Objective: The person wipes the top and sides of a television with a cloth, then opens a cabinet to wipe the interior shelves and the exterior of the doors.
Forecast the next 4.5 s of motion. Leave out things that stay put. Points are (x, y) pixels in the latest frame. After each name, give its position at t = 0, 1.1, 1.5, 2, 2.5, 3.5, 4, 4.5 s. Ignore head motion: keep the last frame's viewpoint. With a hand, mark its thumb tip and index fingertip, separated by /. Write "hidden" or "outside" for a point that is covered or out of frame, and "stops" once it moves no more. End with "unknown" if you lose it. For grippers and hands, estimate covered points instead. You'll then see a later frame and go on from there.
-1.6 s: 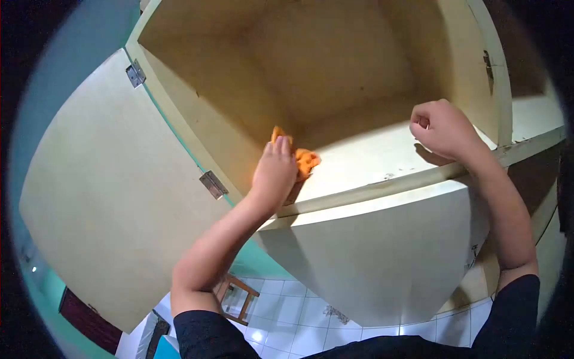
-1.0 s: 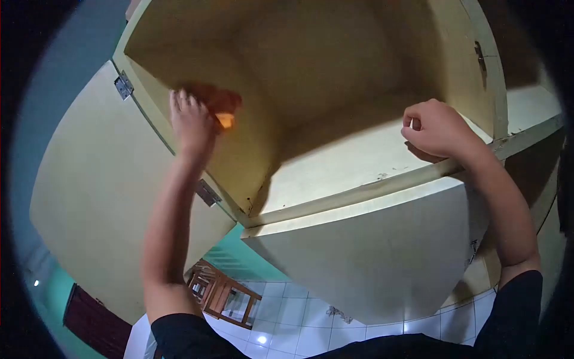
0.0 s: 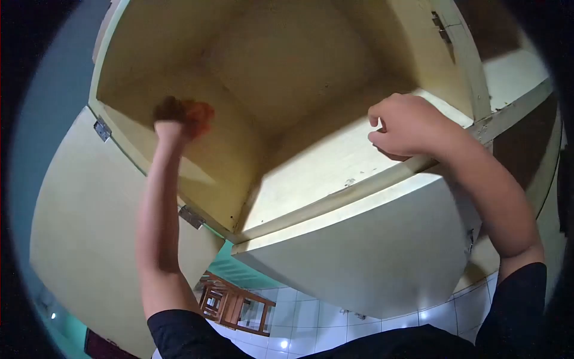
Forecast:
orange cloth: (196, 118) (246, 127) (174, 104) (151, 106) (116, 90) (172, 130) (267, 175) (404, 129)
left hand: (203, 123)/(199, 116) (241, 128)/(234, 117) (166, 111)/(158, 99) (137, 116)/(132, 114) (113, 101)/(95, 94) (172, 145)/(153, 129) (258, 188)/(259, 188) (368, 149)/(379, 102)
right hand: (383, 136)/(387, 129) (377, 141)/(382, 131) (371, 142)/(379, 134) (373, 141)/(378, 133) (371, 143)/(377, 135) (375, 143)/(380, 135) (434, 189)/(435, 148) (380, 242)/(387, 191)

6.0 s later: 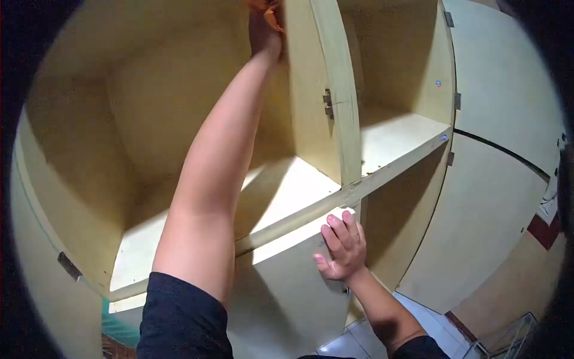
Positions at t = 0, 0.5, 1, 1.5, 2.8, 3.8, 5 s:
orange cloth: (269, 13) (268, 98) (320, 168) (324, 259) outside hidden hidden
left hand: (272, 13)/(276, 5) (279, 95)/(282, 104) (313, 194)/(307, 190) (294, 263)/(302, 243) outside unknown
right hand: (315, 255)/(322, 227) (316, 253)/(320, 228) (316, 253)/(321, 227) (317, 256)/(326, 223) (206, 350)/(190, 349) unknown

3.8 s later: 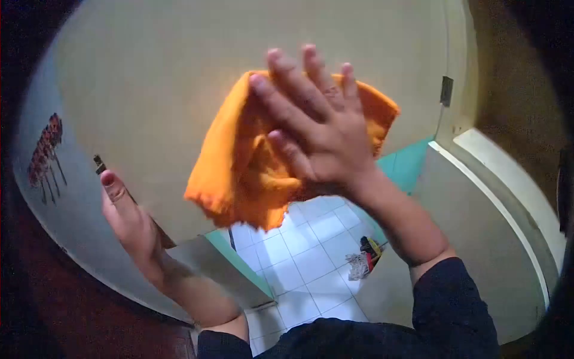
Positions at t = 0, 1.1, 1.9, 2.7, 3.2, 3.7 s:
orange cloth: (260, 153) (156, 133) outside (184, 14) (148, 37) (115, 64)
cream cabinet door with brass latch: (233, 63) (207, 37) (209, 89) (268, 66) (271, 76) (275, 87)
left hand: (102, 171)/(129, 153) (125, 185)/(136, 150) (133, 140)/(159, 135) (148, 89)/(171, 73) unknown
right hand: (280, 130)/(262, 81) (181, 169)/(142, 118) outside (204, 5)/outside unknown

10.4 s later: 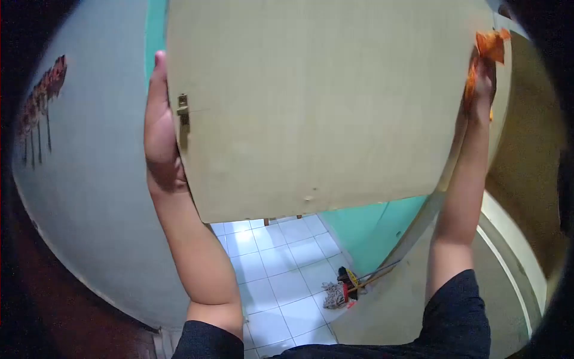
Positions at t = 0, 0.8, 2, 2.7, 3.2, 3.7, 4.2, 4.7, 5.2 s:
orange cloth: (484, 58) (189, 107) (456, 159) (264, 160) (469, 148) (436, 135) (186, 139) (445, 120) (478, 137)
cream cabinet door with brass latch: (318, 99) (338, 108) (322, 142) (338, 135) (316, 130) (321, 145) (346, 136) (320, 136) (319, 143)
left hand: (155, 61)/(206, 40) (158, 57)/(212, 34) (116, 75)/(176, 43) (153, 72)/(218, 54) (135, 77)/(178, 48) (138, 86)/(186, 43) (146, 88)/(189, 49) (127, 69)/(178, 34) (124, 88)/(133, 54)
right hand: (478, 53)/(475, 41) (235, 106)/(209, 64) (441, 155)/(448, 135) (286, 179)/(289, 139) (457, 142)/(458, 132) (414, 136)/(424, 120) (209, 175)/(209, 117) (448, 115)/(445, 105) (468, 132)/(466, 122)

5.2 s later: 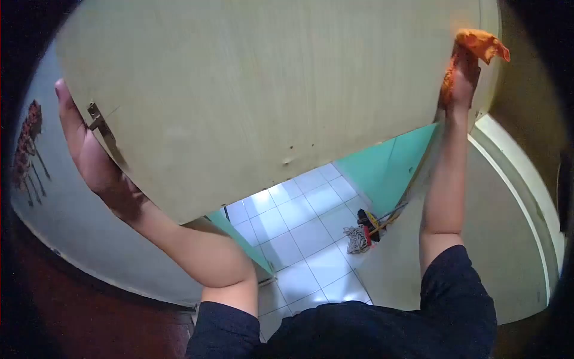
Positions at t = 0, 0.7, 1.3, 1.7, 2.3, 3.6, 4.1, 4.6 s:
orange cloth: (471, 54) (123, 123) (402, 22) (470, 24) (393, 23) (466, 16) hidden hidden
cream cabinet door with brass latch: (265, 76) (283, 73) (256, 77) (260, 73) (261, 72) (265, 74) (258, 86) hidden
left hand: (71, 102)/(75, 74) (90, 89)/(124, 42) (91, 83)/(116, 45) (91, 83)/(112, 47) (88, 78)/(121, 35) (73, 104)/(82, 71) (90, 98)/(121, 53) unknown
right hand: (457, 49)/(454, 39) (191, 96)/(148, 59) (389, 6)/outside (457, 21)/(459, 11) outside (458, 7)/outside unknown

